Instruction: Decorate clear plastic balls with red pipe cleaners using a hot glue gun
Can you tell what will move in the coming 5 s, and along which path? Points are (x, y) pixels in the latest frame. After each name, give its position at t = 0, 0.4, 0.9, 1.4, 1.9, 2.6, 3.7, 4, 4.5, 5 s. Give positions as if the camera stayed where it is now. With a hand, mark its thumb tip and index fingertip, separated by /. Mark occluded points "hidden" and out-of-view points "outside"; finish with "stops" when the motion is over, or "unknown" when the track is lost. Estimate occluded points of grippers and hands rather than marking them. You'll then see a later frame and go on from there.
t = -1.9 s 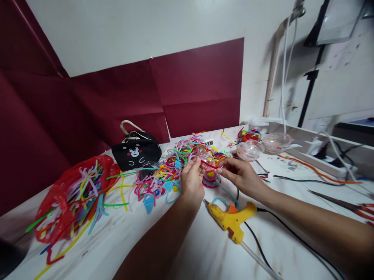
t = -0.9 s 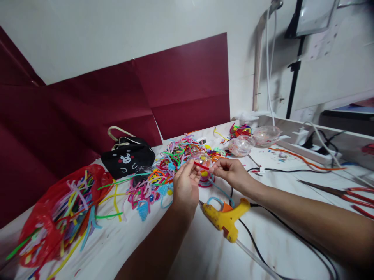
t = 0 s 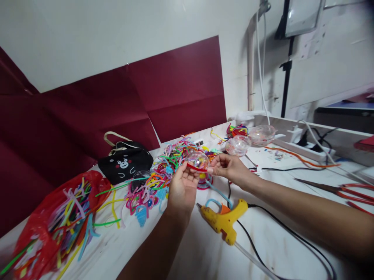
clear plastic ball: (198, 162) (201, 161) (206, 161) (207, 163) (207, 163) (208, 162) (207, 162) (204, 160) (199, 159) (199, 158)
red pipe cleaner: (202, 170) (205, 171) (213, 170) (215, 172) (215, 172) (216, 172) (216, 170) (217, 168) (223, 178) (232, 181)
left hand: (186, 164)/(185, 164) (187, 163)/(186, 163) (193, 163)/(191, 163) (190, 164)/(190, 164) (192, 164)/(191, 164) (194, 163)/(192, 164) (192, 163)/(189, 164) (190, 161)/(187, 163) (191, 161)/(186, 162) (194, 160)/(189, 164)
right hand: (204, 173)/(212, 168) (208, 170)/(207, 157) (217, 170)/(211, 154) (219, 168)/(211, 154) (221, 170)/(212, 154) (223, 170)/(213, 153) (221, 173)/(209, 152) (223, 171)/(212, 149) (235, 228)/(235, 239) (232, 222)/(216, 220)

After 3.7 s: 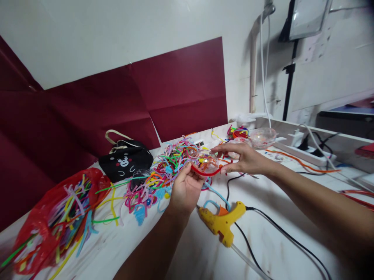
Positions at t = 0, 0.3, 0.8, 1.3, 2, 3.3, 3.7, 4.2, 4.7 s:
clear plastic ball: (206, 163) (203, 162) (199, 160) (198, 159) (196, 158) (204, 161) stops
red pipe cleaner: (215, 172) (216, 170) (222, 180) (231, 184) (234, 181) (216, 178) (215, 178) (225, 200) (225, 200)
yellow hot glue gun: (222, 222) (222, 222) (217, 224) (217, 226) (230, 229) (242, 188) (242, 188) (239, 188) (235, 192)
left hand: (192, 163)/(189, 165) (189, 162)/(187, 164) (190, 161)/(186, 163) (193, 161)/(188, 164) (194, 161)/(188, 163) (201, 167)/(197, 168) (201, 166)/(196, 168) (201, 166)/(197, 169) (205, 167)/(200, 166)
right hand: (220, 175)/(209, 153) (222, 173)/(211, 151) (232, 230)/(232, 241) (230, 224)/(214, 221) (246, 224)/(219, 217) (242, 201)/(234, 195) (241, 201)/(232, 194) (240, 201)/(232, 197) (237, 203)/(221, 191)

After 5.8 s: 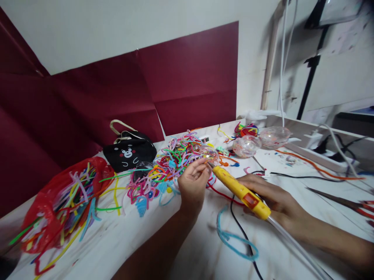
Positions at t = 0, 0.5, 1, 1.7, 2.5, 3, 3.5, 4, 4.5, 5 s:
right hand: (243, 206)/(232, 193) (248, 204)/(230, 191) (248, 204)/(230, 189) (252, 205)/(231, 193) (253, 203)/(233, 191) (252, 205)/(233, 195) (250, 203)/(233, 193) stops

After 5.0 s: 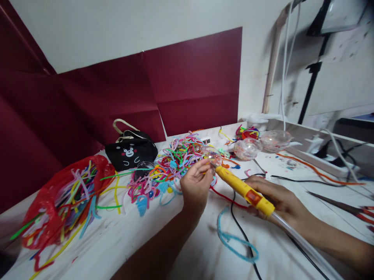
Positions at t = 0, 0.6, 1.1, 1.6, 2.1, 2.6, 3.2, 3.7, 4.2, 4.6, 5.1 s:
clear plastic ball: (213, 159) (214, 161) (213, 160) (211, 160) (210, 158) (211, 158) (209, 157) (207, 157) (201, 157) stops
yellow hot glue gun: (245, 192) (245, 191) (245, 193) (244, 192) (245, 192) (246, 192) (246, 192) (247, 193) (263, 180) (270, 177) (254, 186)
left hand: (216, 170)/(209, 161) (218, 170)/(210, 161) (215, 170)/(209, 161) (214, 168)/(208, 160) (214, 167)/(207, 158) (214, 168)/(208, 159) (213, 166)/(205, 157) (212, 166)/(204, 157) (206, 161)/(197, 154) stops
right hand: (250, 206)/(235, 195) (249, 204)/(237, 195) (249, 205)/(238, 197) (250, 205)/(239, 199) (250, 205)/(237, 198) (250, 206)/(238, 199) (252, 206)/(240, 201) (254, 205)/(241, 201) (269, 186)/(257, 173) (279, 177)/(268, 176) (264, 182)/(247, 178)

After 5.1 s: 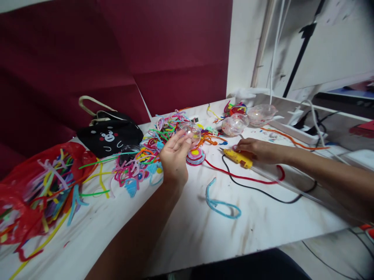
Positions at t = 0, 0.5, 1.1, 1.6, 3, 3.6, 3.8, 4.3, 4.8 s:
red pipe cleaner: (247, 178) (210, 168) (272, 87) (202, 140) (197, 140) (196, 141) stops
yellow hot glue gun: (239, 158) (253, 149) stops
left hand: (194, 138)/(185, 131) (194, 139)/(185, 132) (193, 138)/(184, 133) (197, 141)/(189, 136) (197, 140)/(189, 135) (195, 139)/(189, 136) stops
right hand: (247, 154)/(233, 153) (216, 169)/(216, 174) (260, 35)/(264, 41) (206, 142)/(218, 155) (200, 143)/(207, 155) (199, 145)/(208, 157) (198, 145)/(208, 158) (198, 147)/(207, 159) (198, 148)/(208, 160)

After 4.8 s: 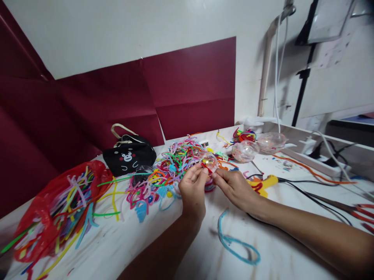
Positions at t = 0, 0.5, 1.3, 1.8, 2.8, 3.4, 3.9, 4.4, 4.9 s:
clear plastic ball: (209, 164) (209, 165) (208, 160) (207, 159) (195, 153) (195, 153) (196, 154) (196, 155) (197, 160)
red pipe cleaner: (209, 170) (210, 173) (246, 197) (218, 178) (216, 176) (215, 179) (215, 179) (215, 178) (210, 175)
left hand: (210, 167)/(204, 164) (210, 167)/(202, 165) (210, 169)/(206, 163) (209, 169)/(206, 164) (198, 162)/(193, 156) (199, 163)/(194, 157) (201, 162)/(195, 157) (202, 163)/(195, 159) (195, 159)/(190, 156)
right hand: (211, 174)/(221, 187) (210, 177)/(222, 191) (208, 162)/(213, 152) (208, 162)/(210, 151) (193, 155)/(200, 141) (192, 155)/(200, 141) (194, 156)/(202, 143) (195, 154)/(203, 143) (206, 162)/(210, 163)

